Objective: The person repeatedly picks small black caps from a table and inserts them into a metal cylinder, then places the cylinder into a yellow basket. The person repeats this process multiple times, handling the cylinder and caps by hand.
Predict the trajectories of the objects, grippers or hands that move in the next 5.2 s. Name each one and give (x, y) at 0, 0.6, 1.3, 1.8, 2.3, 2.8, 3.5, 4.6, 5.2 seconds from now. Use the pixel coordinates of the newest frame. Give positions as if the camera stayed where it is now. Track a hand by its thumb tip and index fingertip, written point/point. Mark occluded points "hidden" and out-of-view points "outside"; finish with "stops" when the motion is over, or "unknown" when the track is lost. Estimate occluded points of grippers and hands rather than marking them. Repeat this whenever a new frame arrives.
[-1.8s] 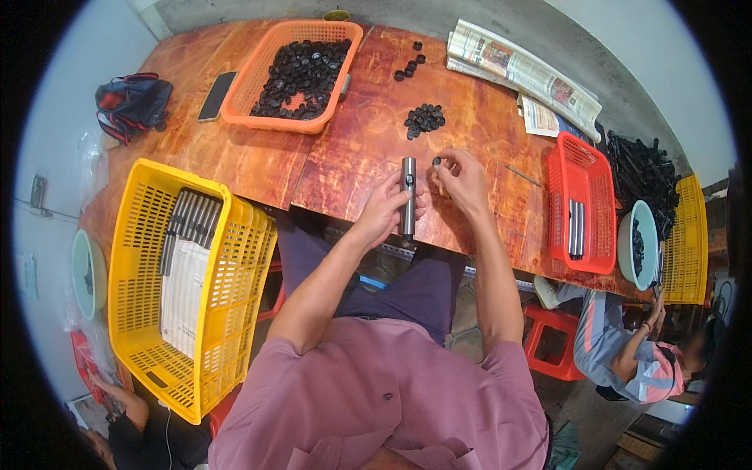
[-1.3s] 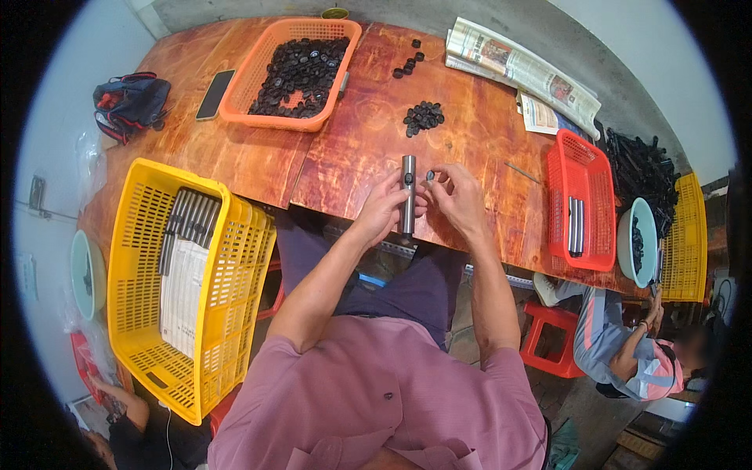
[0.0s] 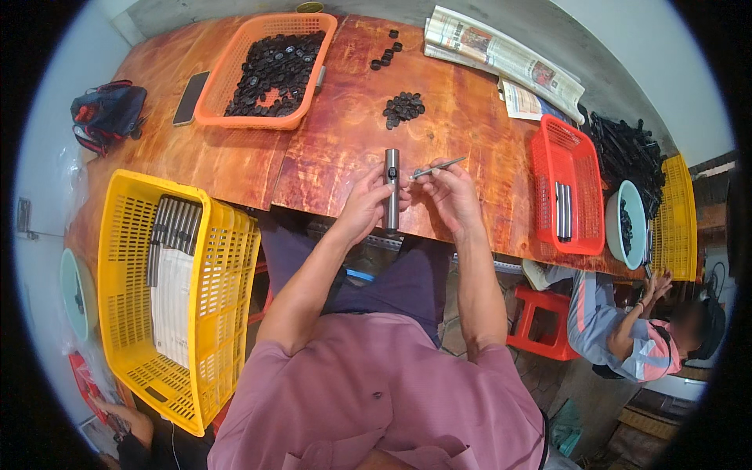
metal cylinder with side hole: (391, 190) (394, 191) (392, 190) (390, 189) (389, 190) (390, 190) (394, 192) (395, 242) (401, 241)
small black oval cap: (417, 173) (417, 173) (417, 173) (417, 173) (417, 173) (417, 172) (401, 175) hidden (415, 218)
thin metal tool: (438, 167) (425, 172) (431, 172) (477, 162) (511, 155) (520, 167) stops
left hand: (394, 182)/(400, 166) (397, 183)/(402, 166) (394, 177)/(399, 166) (391, 175)/(395, 167) (391, 177)/(396, 168) (393, 182)/(397, 166) (398, 188)/(401, 163) (401, 213)/(415, 227) (404, 219)/(415, 230)
right hand: (437, 167)/(433, 163) (418, 172)/(416, 170) (425, 170)/(421, 169) (512, 161)/(514, 158) (501, 162)/(505, 155) (421, 177)/(424, 168) (406, 183)/(407, 171) (407, 202)/(403, 187) (422, 200)/(421, 174)

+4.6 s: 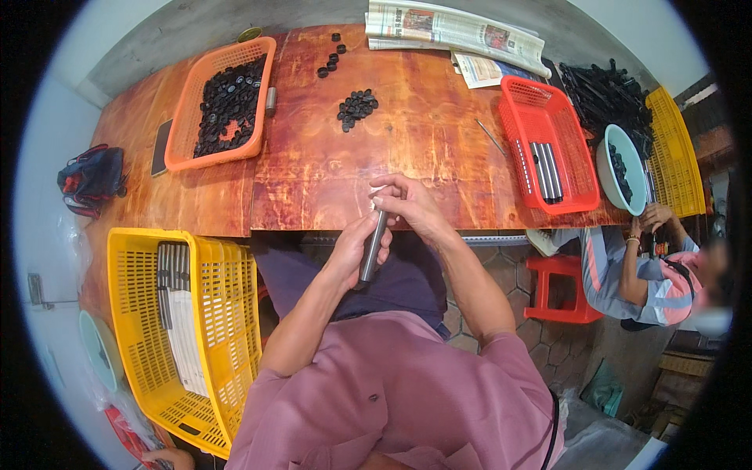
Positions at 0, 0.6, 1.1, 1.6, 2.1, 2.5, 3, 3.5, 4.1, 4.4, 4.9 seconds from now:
metal cylinder with side hole: (374, 241) (377, 239) (374, 237) (376, 241) (374, 192) (369, 178) (371, 188) (374, 187) (377, 187) (369, 189) (371, 195)
left hand: (374, 211)/(392, 222) (376, 217)/(392, 225) (374, 212)/(387, 230) (378, 216)/(390, 229) (373, 203)/(371, 189) (364, 190)/(365, 169) (370, 197)/(370, 176) (369, 199)/(369, 177) (368, 200)/(368, 178) (370, 199)/(367, 179) (369, 206)/(369, 183)
right hand: (376, 200)/(372, 185) (388, 194)/(384, 169) (381, 204)/(377, 180) (386, 201)/(381, 179) (393, 179)/(388, 169) (389, 171)/(382, 164) (392, 187)/(389, 179) (392, 188)/(390, 180) (384, 158)/(387, 157) (375, 150)/(382, 140) (377, 154)/(385, 143)

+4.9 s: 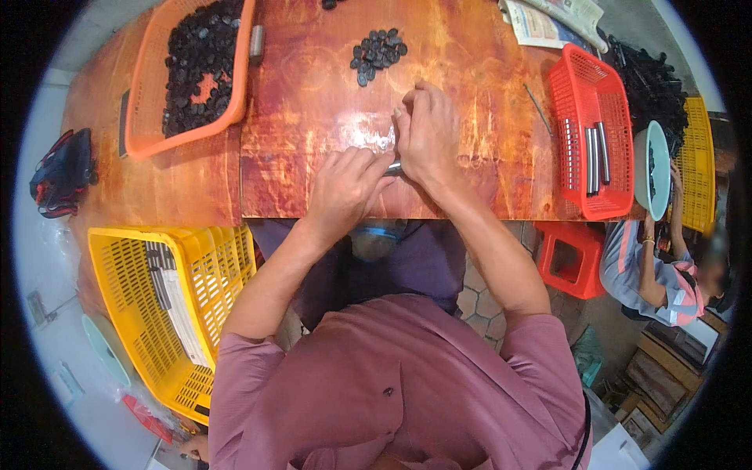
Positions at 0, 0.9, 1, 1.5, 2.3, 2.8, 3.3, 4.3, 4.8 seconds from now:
metal cylinder with side hole: (391, 168) (382, 185) (390, 193) (362, 175) (143, 302) (181, 287) (176, 278) (165, 285) hidden
left hand: (389, 182)/(390, 155) (391, 201)/(392, 172) (399, 217)/(394, 183) (374, 190)/(373, 164) (139, 305)/(138, 308) (184, 290)/(189, 296) (175, 286)/(177, 300) (178, 274)/(161, 276) (181, 268)/(162, 272)
right hand: (400, 113)/(411, 100) (424, 97)/(421, 102) (424, 97)/(421, 102) (418, 97)/(415, 101) (430, 88)/(432, 89) (435, 88)/(442, 87) (431, 91)/(440, 90) (428, 94)/(437, 93) (418, 112)/(425, 109)

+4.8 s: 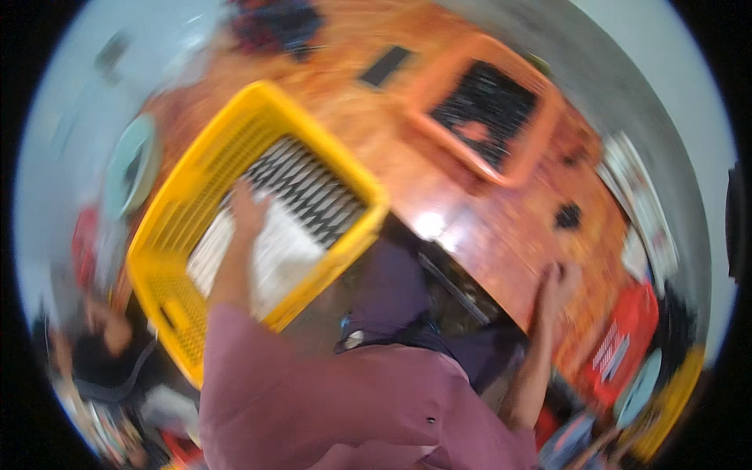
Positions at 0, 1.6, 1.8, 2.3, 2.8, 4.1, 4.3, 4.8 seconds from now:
metal cylinder with side hole: hidden (623, 350) (623, 350) (622, 352) (540, 282) (531, 277) stops
left hand: (269, 196)/(247, 181) (575, 438)/(609, 464) (568, 335)/(597, 331) (514, 287)/(531, 265) (541, 283)/(544, 267) (539, 281)/(542, 262) (538, 279)/(543, 254) (538, 281)/(545, 256)
right hand: (553, 264)/(556, 265) (603, 356)/(605, 353) (608, 352)/(611, 351) (612, 353)/(615, 358) (534, 307)/(539, 299) (554, 258)/(559, 250) (558, 258)/(559, 255) (560, 262)/(563, 260)

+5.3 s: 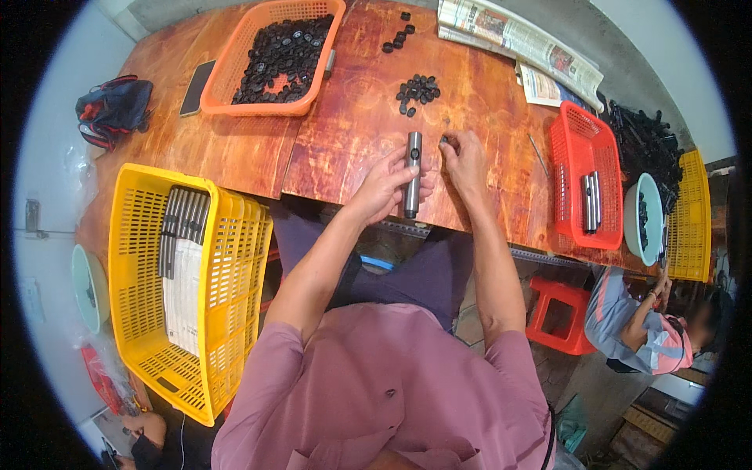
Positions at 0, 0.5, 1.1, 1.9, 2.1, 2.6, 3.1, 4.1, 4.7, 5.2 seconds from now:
thin metal tool: (537, 154) (537, 154) (537, 154) (537, 154) (537, 154) (537, 154) (537, 154) (537, 154) (529, 154) (472, 147)
metal cylinder with side hole: (412, 175) (411, 174) (405, 146) (398, 158) (396, 140) (383, 142) (393, 176) (402, 179) stops
small black oval cap: (444, 140) (444, 141) (444, 142) (445, 140) (445, 142) (445, 140) (443, 142) (444, 154) stops
left hand: (416, 166)/(419, 149) (417, 168)/(416, 143) (415, 166)/(421, 135) (400, 136)/(405, 160) (393, 110)/(405, 138) (364, 96)/(384, 120) (377, 139)/(402, 143) (394, 158)/(407, 152) stops
right hand: (445, 143)/(448, 136) (446, 144)/(449, 138) (445, 145)/(447, 138) (441, 145)/(445, 137) (443, 146)/(445, 140) (442, 144)/(445, 136) (442, 147)/(447, 139) (447, 160)/(452, 148) (535, 158)/(541, 155) (475, 143)/(467, 140)

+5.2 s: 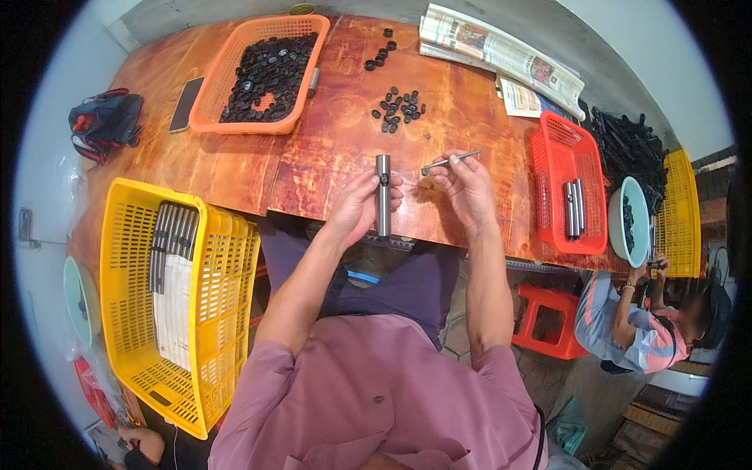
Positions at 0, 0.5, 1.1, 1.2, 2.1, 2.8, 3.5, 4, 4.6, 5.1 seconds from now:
thin metal tool: (451, 160) (418, 170) (412, 174) (414, 174) (421, 176) (424, 171) (510, 155) (514, 163) stops
small black oval cap: (424, 172) (424, 172) (424, 172) (424, 172) (424, 172) (424, 172) (424, 172) (424, 169) (426, 172) (382, 178)
right hand: (453, 156)/(446, 153) (415, 167)/(411, 168) (406, 173)/(404, 175) (408, 171)/(405, 173) (418, 167)/(415, 170) (419, 160)/(409, 169) (516, 161)/(516, 156) (421, 172)/(430, 161) (431, 176)/(433, 167) (396, 186)/(396, 171)

